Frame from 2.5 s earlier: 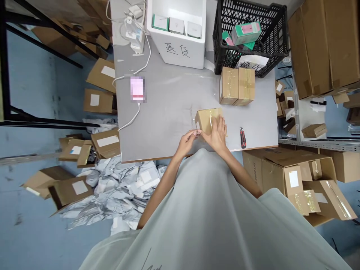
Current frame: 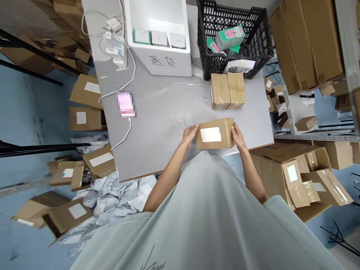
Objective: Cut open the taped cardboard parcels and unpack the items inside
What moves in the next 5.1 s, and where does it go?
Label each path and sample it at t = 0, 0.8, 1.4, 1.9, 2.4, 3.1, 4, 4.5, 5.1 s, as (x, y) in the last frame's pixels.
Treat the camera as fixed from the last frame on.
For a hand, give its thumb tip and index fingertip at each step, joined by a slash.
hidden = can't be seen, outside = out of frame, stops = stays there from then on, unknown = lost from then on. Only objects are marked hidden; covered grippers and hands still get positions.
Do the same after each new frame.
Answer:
long taped cardboard parcel: (215, 134) (183, 135) (179, 134) (179, 134) (179, 134) (183, 133) (199, 133) (198, 132) (196, 132)
red and black utility knife: (238, 140) (238, 140) (238, 140) (238, 140) (238, 140) (238, 140) (237, 137) (221, 126) (188, 134)
pair of taped cardboard boxes: (228, 90) (228, 90) (228, 90) (235, 93) (239, 87) stops
left hand: (197, 123)/(198, 128) (168, 141)/(164, 137) (211, 105)/(204, 99) (221, 104)/(218, 102) (224, 104)/(220, 102) (172, 137)/(167, 135) (186, 137)/(180, 133) (188, 136)/(177, 129) (189, 136)/(184, 127)
right hand: (231, 125)/(231, 120) (203, 128)/(203, 121) (239, 101)/(244, 101) (247, 104)/(244, 104) unknown

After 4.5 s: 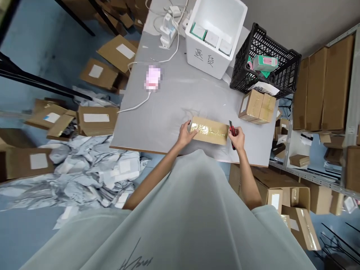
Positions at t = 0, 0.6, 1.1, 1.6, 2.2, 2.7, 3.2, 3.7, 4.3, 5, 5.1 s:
long taped cardboard parcel: (209, 130) (208, 130) (208, 130) (208, 129) (209, 130) (209, 130) (210, 132) (209, 132) (209, 132) (212, 133) (217, 135)
red and black utility knife: (232, 133) (202, 129) (201, 128) (201, 128) (209, 128) (223, 132) (240, 138) (241, 142) (242, 139) (237, 141) (240, 142)
left hand: (198, 130)/(191, 121) (200, 131)/(198, 121) (201, 131)/(198, 122) (201, 131)/(198, 122) (199, 133)/(197, 122) (200, 132)/(196, 122) (202, 132)/(196, 122) (201, 133)/(195, 123) (201, 133)/(196, 122) (204, 135)/(200, 123) (212, 139)/(213, 121)
right hand: (228, 132)/(230, 131) (203, 131)/(202, 129) (204, 130)/(200, 129) (204, 130)/(201, 128) (201, 130)/(198, 130) (217, 133)/(213, 133) (236, 139)/(230, 138) (242, 143)/(238, 141) (235, 138)/(228, 137) (235, 140)/(232, 140) (237, 141)/(232, 141)

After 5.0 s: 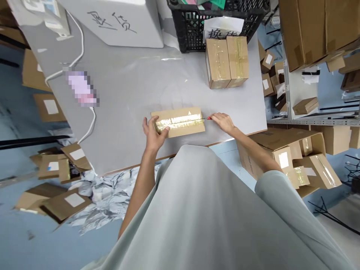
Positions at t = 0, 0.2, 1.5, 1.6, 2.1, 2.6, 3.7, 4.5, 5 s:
long taped cardboard parcel: (178, 122) (184, 123) (173, 117) (173, 120) (169, 120) (165, 121) (172, 122) (177, 122) (175, 122)
red and black utility knife: (215, 118) (219, 118) (181, 131) (180, 130) (169, 134) (158, 134) hidden (163, 142) (174, 147)
left hand: (171, 129)/(159, 116) (184, 129)/(172, 108) (179, 143)/(141, 113) (177, 146)/(145, 114) (146, 121)/(147, 118) (144, 122)/(145, 119) (149, 123)/(150, 119) (153, 122)/(154, 119) (159, 127)/(154, 118)
right hand: (213, 118)/(211, 118) (215, 119)/(211, 120) (173, 134)/(177, 129) (172, 134)/(176, 130) (165, 138)/(165, 131) (157, 138)/(156, 132) unknown

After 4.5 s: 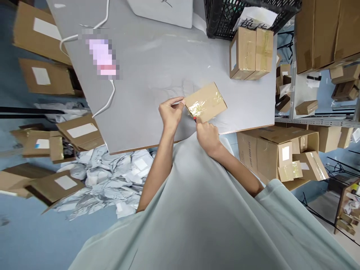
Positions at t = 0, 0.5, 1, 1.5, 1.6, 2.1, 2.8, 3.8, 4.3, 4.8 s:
red and black utility knife: (196, 119) (205, 126) (206, 111) (204, 120) (202, 121) (196, 120) (213, 132) (225, 104) (224, 102) (228, 110)
left hand: (185, 101)/(183, 98) (191, 106)/(185, 97) (196, 114)/(185, 95) (193, 105)/(188, 97) (193, 105)/(188, 97) (192, 107)/(189, 98) (194, 105)/(190, 96) (222, 116)/(223, 101) (222, 115)/(223, 100) (223, 118)/(223, 103)
right hand: (203, 127)/(199, 125) (208, 131)/(206, 123) (205, 114)/(203, 109) (205, 122)/(201, 115) (204, 124)/(200, 117) (201, 127)/(200, 121) (213, 136)/(212, 130) (226, 105)/(226, 102) (224, 104)/(226, 100) (230, 117)/(230, 114)

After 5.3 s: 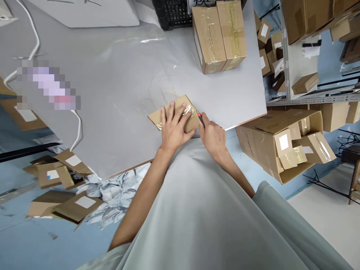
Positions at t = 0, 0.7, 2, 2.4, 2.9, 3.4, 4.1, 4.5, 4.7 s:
long taped cardboard parcel: (174, 116) (175, 116) (183, 115) (182, 114) (180, 114) (180, 112) (182, 111) (181, 112) (185, 113)
red and black utility knife: (201, 119) (202, 122) (202, 115) (172, 122) (166, 121) (177, 114) (214, 98) (221, 112) (221, 118)
left hand: (196, 128)/(193, 110) (198, 129)/(195, 111) (172, 136)/(150, 115) (166, 129)/(155, 116) (166, 130)/(155, 115) (165, 129)/(154, 114) (166, 129)/(154, 113) (170, 127)/(154, 113) (185, 125)/(167, 103)
right hand: (201, 124)/(203, 114) (204, 127)/(204, 119) (200, 118)/(200, 115) (170, 124)/(173, 120) (166, 123)/(172, 120) (170, 121)/(175, 117) (212, 100)/(211, 99) (219, 111)/(216, 111) (218, 116)/(215, 117)

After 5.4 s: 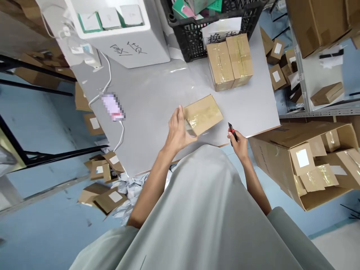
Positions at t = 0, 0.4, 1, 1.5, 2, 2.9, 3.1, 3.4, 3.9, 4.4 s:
long taped cardboard parcel: (203, 115) (181, 123) (181, 122) (180, 122) (186, 122) (179, 122) (179, 121) (178, 122) (178, 123) (183, 125)
red and black utility knife: (233, 132) (189, 140) (177, 138) (175, 136) (176, 136) (208, 124) (206, 124) (199, 118) (199, 118) (207, 126)
left hand: (201, 137)/(181, 104) (178, 140)/(160, 119) (163, 127)/(165, 123) (164, 126)/(165, 123) (168, 126)/(167, 123) (197, 127)/(193, 115) (201, 129)/(197, 115) (200, 129)/(197, 114) (200, 129)/(196, 114) (204, 132)/(201, 120)
right hand: (230, 133)/(227, 133) (183, 141)/(186, 143) (173, 141)/(174, 134) (172, 138)/(174, 134) (176, 139)/(179, 138) (208, 128)/(205, 121) (205, 127)/(204, 119) (199, 122)/(199, 114) (197, 123)/(200, 115) (207, 131)/(209, 126)

